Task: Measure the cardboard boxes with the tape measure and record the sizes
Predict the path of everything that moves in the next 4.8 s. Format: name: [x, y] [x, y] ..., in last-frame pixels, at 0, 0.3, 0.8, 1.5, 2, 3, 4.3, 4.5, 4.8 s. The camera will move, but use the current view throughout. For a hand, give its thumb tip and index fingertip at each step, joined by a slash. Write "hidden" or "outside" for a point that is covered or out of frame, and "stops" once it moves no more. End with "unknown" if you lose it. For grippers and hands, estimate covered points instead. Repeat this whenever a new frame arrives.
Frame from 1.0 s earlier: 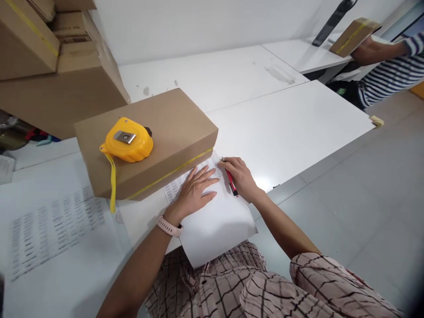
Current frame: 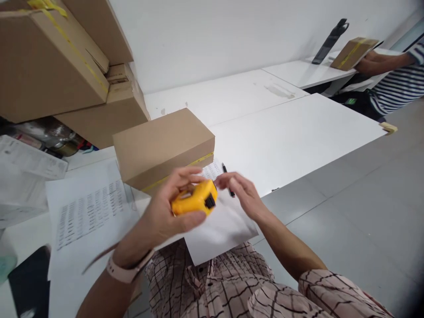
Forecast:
yellow tape measure: [197, 200] [187, 211] [85, 179] [100, 164] [97, 163] [212, 220] [120, 183] [174, 189] [186, 196]
small cardboard box with yellow tape: [166, 148] [166, 148] [166, 148] [166, 148] [166, 148] [166, 148] [163, 138] [158, 132] [156, 128]
left hand: [204, 209]/[199, 173] [195, 224]/[189, 188] [68, 175]/[76, 160] [85, 150]/[99, 149] [87, 154]/[94, 147] [196, 215]/[206, 196] [104, 177]/[104, 168] [168, 185]/[166, 174] [184, 189]/[184, 182]
right hand: [228, 178]/[217, 179] [199, 204]/[205, 210] [193, 105]/[210, 123] [183, 114]/[191, 126] [188, 113]/[198, 124] [145, 113]/[157, 125] [180, 95]/[184, 103] [161, 95]/[158, 99] [162, 95]/[145, 83]

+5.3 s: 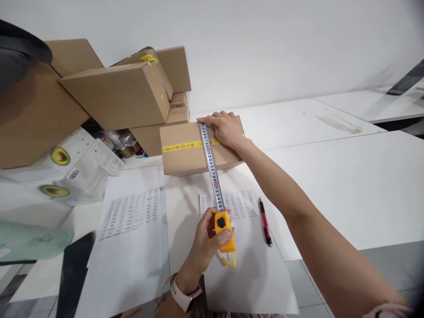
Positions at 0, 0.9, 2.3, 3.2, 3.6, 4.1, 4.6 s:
yellow tape measure: [224, 231] [219, 260] hidden [187, 169] stops
small cardboard box with yellow tape: [201, 147] [204, 155] [210, 170] stops
red and black pen: [265, 222] [265, 222] [263, 213] [302, 236] [239, 225] [233, 223] [233, 224]
white record sheet with a few written rows: [248, 252] [248, 252] [248, 252] [243, 244] [248, 252] [243, 249] [239, 247]
left hand: [232, 229]/[226, 215] [232, 273]/[220, 238] unknown
right hand: [210, 119]/[199, 121] [206, 133]/[205, 124] [255, 212]/[261, 205] [284, 226]/[284, 214] [223, 218]/[219, 223] [208, 221]/[216, 224] [209, 222]/[218, 228]

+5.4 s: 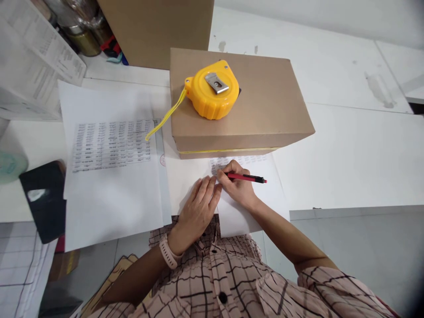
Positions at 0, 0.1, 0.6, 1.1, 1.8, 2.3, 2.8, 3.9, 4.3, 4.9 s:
yellow tape measure: [214, 90] [214, 90] [214, 90] [214, 90] [214, 90] [214, 90] [214, 90] [214, 90] [238, 109] [195, 109]
red and black pen: [243, 177] [244, 177] [244, 177] [245, 176] [244, 176] [246, 176] [246, 175] [263, 185] stops
left hand: [213, 205]/[219, 185] [213, 205]/[219, 185] [213, 204]/[219, 185] [213, 205]/[219, 185] [213, 204]/[219, 185] [213, 205]/[219, 185] [213, 204]/[219, 185] [214, 151]/[215, 109] [262, 129]/[255, 79] [229, 129]/[212, 51]
right hand: [218, 171]/[227, 178] [218, 171]/[227, 178] [219, 171]/[227, 178] [220, 171]/[228, 177] [220, 171]/[229, 177] [222, 171]/[230, 176] [222, 171]/[229, 176] [281, 180]/[270, 168] [304, 182]/[298, 171] [401, 51]/[384, 74]

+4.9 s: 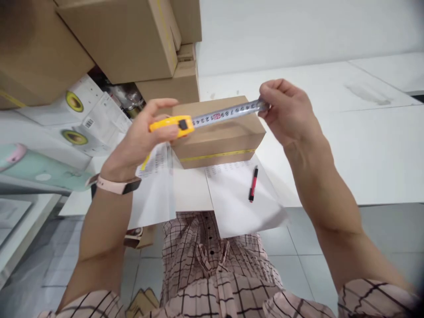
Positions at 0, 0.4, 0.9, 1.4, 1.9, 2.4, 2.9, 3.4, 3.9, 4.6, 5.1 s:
yellow tape measure: [172, 127] [131, 124] [148, 122] [141, 121] [206, 189] [218, 191] [165, 173] [159, 140] [228, 196] [233, 207] [227, 210]
small cardboard box with yellow tape: [217, 134] [217, 134] [217, 134] [217, 134] [217, 134] [217, 134] [217, 134] [220, 127] [208, 125] [208, 121] [207, 121]
left hand: [181, 130]/[178, 107] [133, 115]/[139, 114] [151, 109]/[160, 112] [147, 119]/[154, 112] [200, 181]/[216, 170] [213, 181]/[226, 170] [169, 172]/[160, 161] [166, 141]/[161, 125] [238, 202]/[232, 179] [244, 226]/[239, 199] [235, 227]/[228, 196]
right hand: [254, 90]/[260, 97] [251, 96]/[259, 100] [240, 104]/[246, 118] [246, 97]/[253, 109] [201, 93]/[211, 99] [203, 100]/[211, 103] [256, 103]/[252, 110] [249, 80]/[248, 91] [233, 84]/[224, 70] [226, 87]/[212, 87] [225, 86]/[215, 81]

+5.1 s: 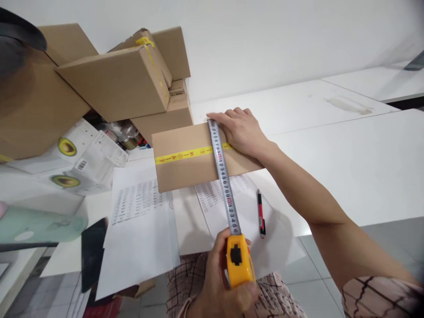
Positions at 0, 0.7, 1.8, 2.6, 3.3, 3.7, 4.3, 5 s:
yellow tape measure: [240, 261] [234, 265] [237, 274] [187, 171] [237, 135] stops
small cardboard box with yellow tape: [204, 154] [203, 181] [202, 162] [202, 162] [224, 151] [248, 143] stops
red and black pen: [260, 213] [260, 213] [260, 213] [256, 213] [265, 215] [273, 215] [310, 216] [253, 179]
white record sheet with a few written rows: [248, 225] [248, 225] [248, 225] [248, 225] [248, 225] [248, 225] [255, 210] [262, 213]
left hand: [253, 290]/[237, 237] [246, 290]/[234, 243] [244, 297]/[239, 247] [198, 187]/[187, 160] [205, 173]/[198, 143] [228, 165]/[220, 135] [253, 255]/[250, 212] [259, 233]/[254, 206]
right hand: [218, 121]/[208, 116] [228, 159]/[223, 141] [289, 143]/[267, 134] [247, 197]/[254, 195] [263, 198]/[260, 197] [272, 199]/[267, 197] [281, 203]/[273, 192] [232, 181]/[240, 186]

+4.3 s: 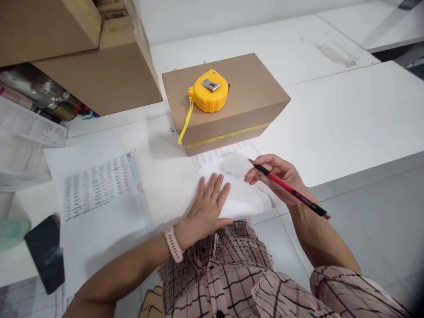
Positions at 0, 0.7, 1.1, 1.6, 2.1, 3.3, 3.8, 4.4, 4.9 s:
red and black pen: [289, 189] [233, 151] [232, 154] [231, 155] [231, 154] [232, 154] [232, 154] [248, 167] [254, 166]
left hand: [231, 221]/[228, 184] [236, 203]/[233, 178] [232, 196]/[231, 178] [232, 196]/[230, 178] [232, 196]/[230, 178] [231, 196]/[230, 177] [232, 196]/[230, 177] [230, 194]/[227, 178] [207, 168]/[208, 171]
right hand: [260, 177]/[253, 164] [208, 155]/[217, 159] [207, 158]/[216, 162] [208, 158]/[217, 163] [208, 158]/[217, 163] [209, 157]/[218, 161] [210, 157]/[219, 161] [228, 158]/[228, 158] [266, 161]/[251, 148]

